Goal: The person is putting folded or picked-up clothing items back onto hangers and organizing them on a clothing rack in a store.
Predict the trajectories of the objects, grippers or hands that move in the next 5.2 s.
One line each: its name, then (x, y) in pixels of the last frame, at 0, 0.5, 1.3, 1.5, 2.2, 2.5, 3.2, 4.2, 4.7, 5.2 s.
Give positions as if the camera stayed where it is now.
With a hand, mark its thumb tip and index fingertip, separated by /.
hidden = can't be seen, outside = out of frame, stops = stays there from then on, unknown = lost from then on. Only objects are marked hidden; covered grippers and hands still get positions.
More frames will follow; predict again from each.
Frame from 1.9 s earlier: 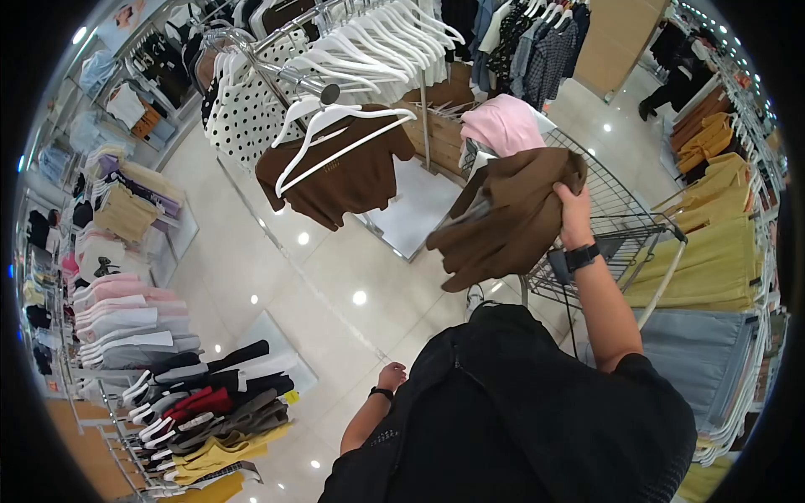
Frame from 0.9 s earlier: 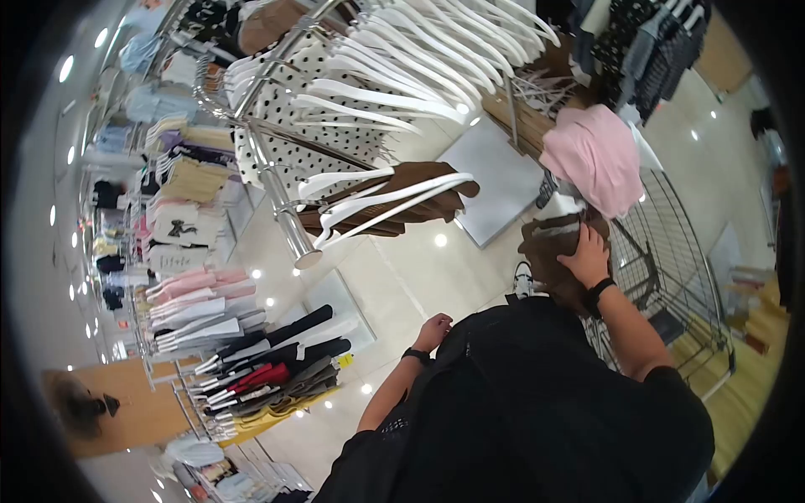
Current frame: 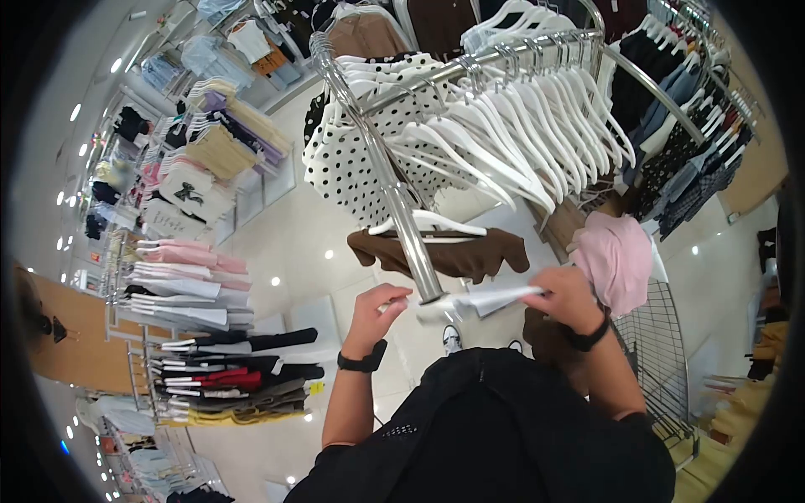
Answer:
brown top: (447, 254) (473, 253) (470, 304) (470, 305) (464, 286) (471, 310) (447, 322) (490, 373) (521, 374) (566, 334)
white hanger: (478, 301) (581, 231) (437, 153) (439, 170) hidden hidden hidden hidden hidden hidden
white hanger: (425, 226) (431, 227) (414, 260) (422, 259) (436, 261) (454, 280) (447, 284) stops
left hand: (400, 297)/(399, 287) (397, 242)/(387, 240) (383, 271)/(382, 261) (382, 264)/(386, 254) (361, 255)/(374, 255) (375, 258)/(378, 261) (407, 308)/(407, 305) (525, 390)/(522, 391) (555, 398)/(550, 402) outside
right hand: (521, 297)/(537, 287) (644, 279)/(660, 293) (472, 185)/(480, 181) (489, 218)/(492, 212) (550, 269)/(534, 282) (537, 294)/(528, 305) (509, 355)/(503, 359) (514, 411)/(506, 409) (557, 403)/(556, 402) (594, 341)/(615, 323)

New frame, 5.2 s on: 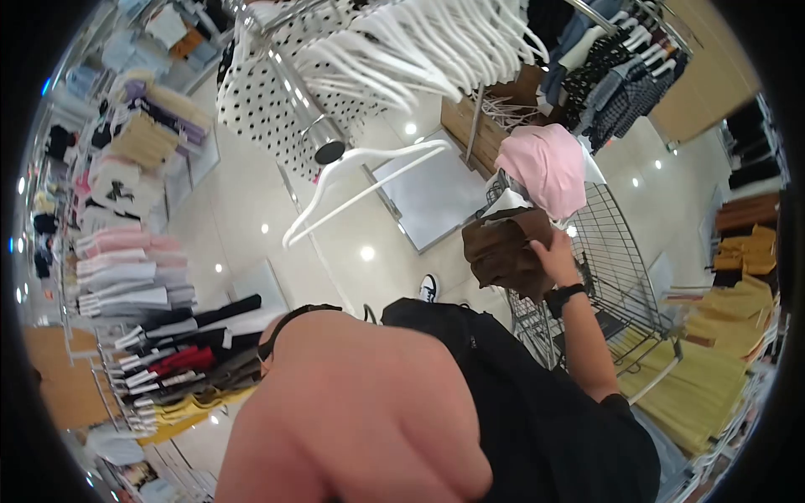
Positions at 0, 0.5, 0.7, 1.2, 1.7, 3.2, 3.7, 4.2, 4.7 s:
white hanger: (358, 180) (358, 180) (358, 180) (358, 180) (350, 180) (343, 108) (381, 145) (336, 92) (344, 83)
left hand: outside (223, 443)/(284, 447) (220, 405)/(283, 392) (259, 367)/(338, 329) (394, 187)/(381, 182) (334, 73)/(352, 71) (365, 117)/(394, 112) (308, 58)/(333, 52) (344, 50)/(337, 50)
right hand: (533, 241)/(552, 222) (513, 249)/(538, 221) (513, 251)/(540, 221) (514, 249)/(541, 222) (524, 243)/(551, 220) (533, 230)/(557, 212) stops

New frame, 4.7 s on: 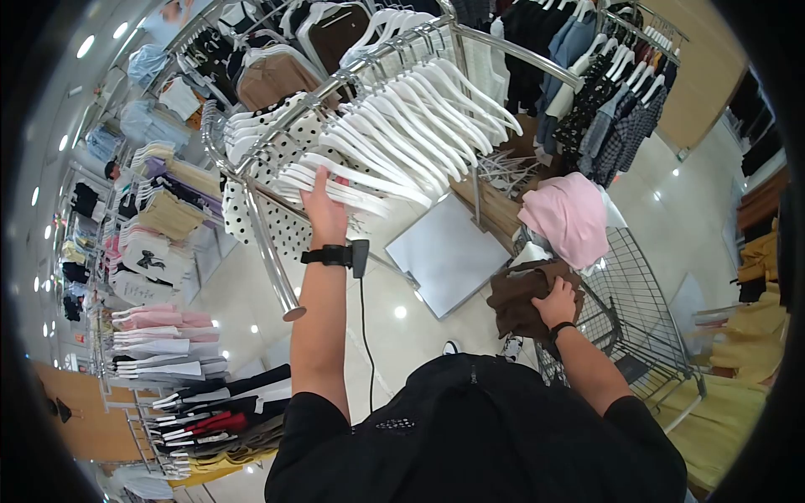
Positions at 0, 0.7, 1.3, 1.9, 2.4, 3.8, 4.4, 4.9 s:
bunch of white hangers: (409, 138) (405, 138) (408, 146) (401, 140) (408, 148) (401, 167) (394, 163) (392, 171)
left hand: (321, 165)/(317, 162) (357, 144)/(359, 137) (368, 157)/(372, 148) (351, 190)/(346, 187) (349, 193)/(344, 188) (357, 161)/(362, 155) (340, 156)/(363, 149) (333, 158)/(362, 147)
right hand: (536, 298)/(559, 276) (535, 296)/(557, 273) (533, 290)/(555, 268) (535, 291)/(558, 267) (539, 287)/(560, 262) (430, 106)/(415, 112) (417, 103)/(399, 120) (415, 104)/(397, 121)

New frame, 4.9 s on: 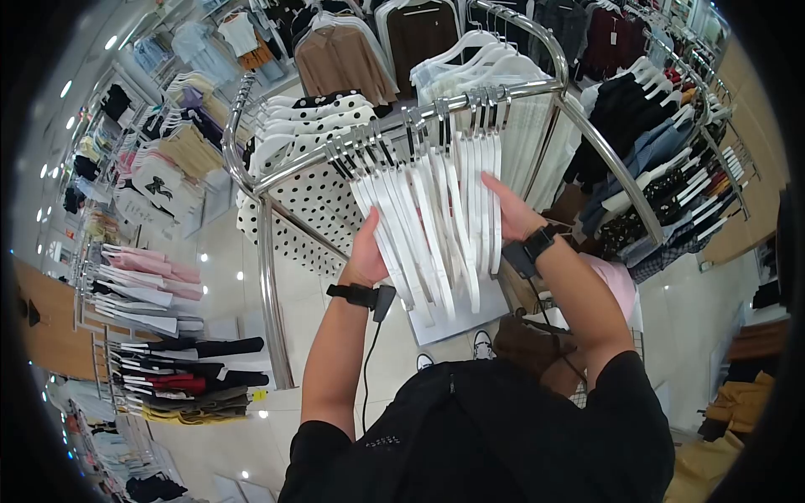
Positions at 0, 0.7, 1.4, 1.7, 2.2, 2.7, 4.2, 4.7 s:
bunch of white hangers: (430, 220) (432, 226) (428, 212) (428, 209) (420, 203) (420, 213) (398, 215) (401, 226)
left hand: (373, 203)/(408, 197) (358, 211)/(392, 205) (410, 230)/(411, 214) (388, 225)/(391, 212) (374, 217)/(377, 210) (356, 227)/(358, 220) (378, 132)/(349, 134) (377, 130)/(362, 129)
right hand: (483, 171)/(456, 179) (490, 175)/(460, 192) (468, 207)/(457, 192) (478, 193)/(472, 186) (477, 174)/(471, 173) (484, 179)/(482, 175) (450, 112)/(457, 93) (448, 103)/(447, 80)

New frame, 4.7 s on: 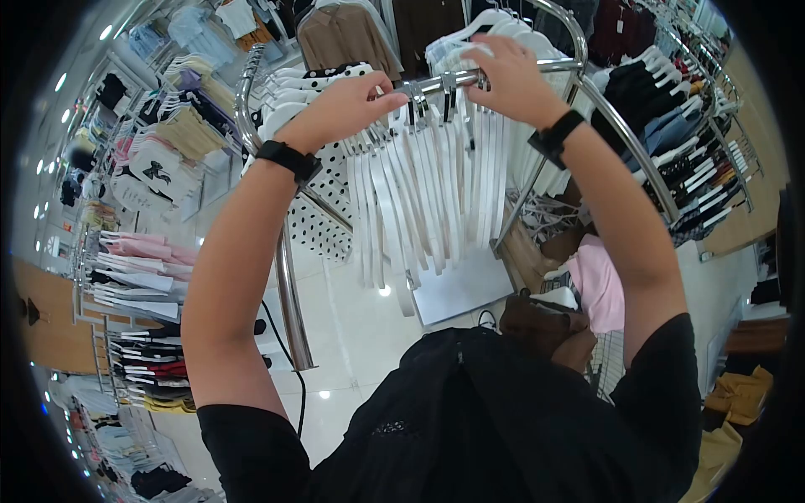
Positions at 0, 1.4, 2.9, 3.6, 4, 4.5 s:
white hanger: hidden (487, 293) (487, 293) (485, 296) (487, 306) (485, 311)
left hand: (402, 97)/(384, 97) (259, 84)/(269, 66) (476, 327)/(476, 324) (471, 327)/(472, 324) (477, 325)/(478, 322) (458, 324)/(458, 320)
right hand: (473, 74)/(472, 52) (548, 340)/(564, 326) (558, 395)/(578, 375) (553, 412)/(568, 387) (552, 386)/(573, 359) (554, 383)/(574, 359)

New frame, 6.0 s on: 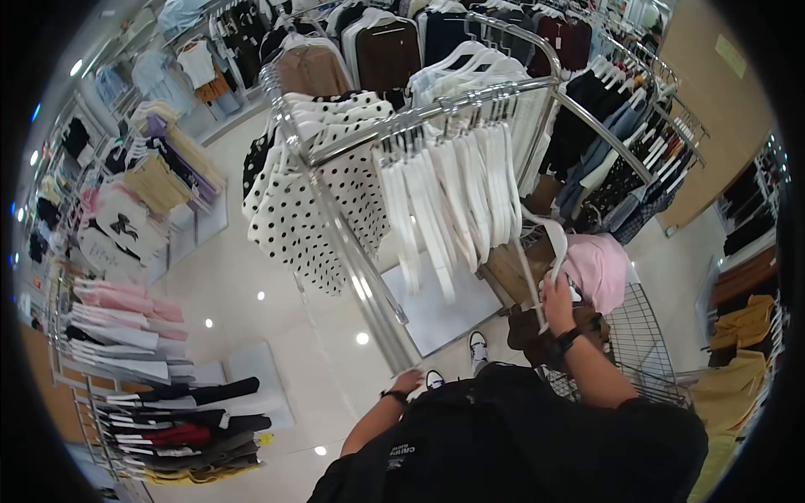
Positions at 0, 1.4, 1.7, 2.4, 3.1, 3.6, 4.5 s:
white hanger: (543, 258) (508, 167) hidden hidden hidden hidden hidden
left hand: (421, 379)/(422, 375) (421, 402)/(417, 404) (422, 373)/(424, 374) (452, 408)/(453, 410) (445, 404)/(445, 406) (447, 416)/(446, 417) (486, 416)/(486, 417)
right hand: (546, 274)/(546, 278) (530, 204)/(523, 191) (551, 281)/(556, 264) (570, 335)/(585, 310) (573, 336)/(584, 314) (583, 351)/(594, 327) (629, 352)/(639, 334)

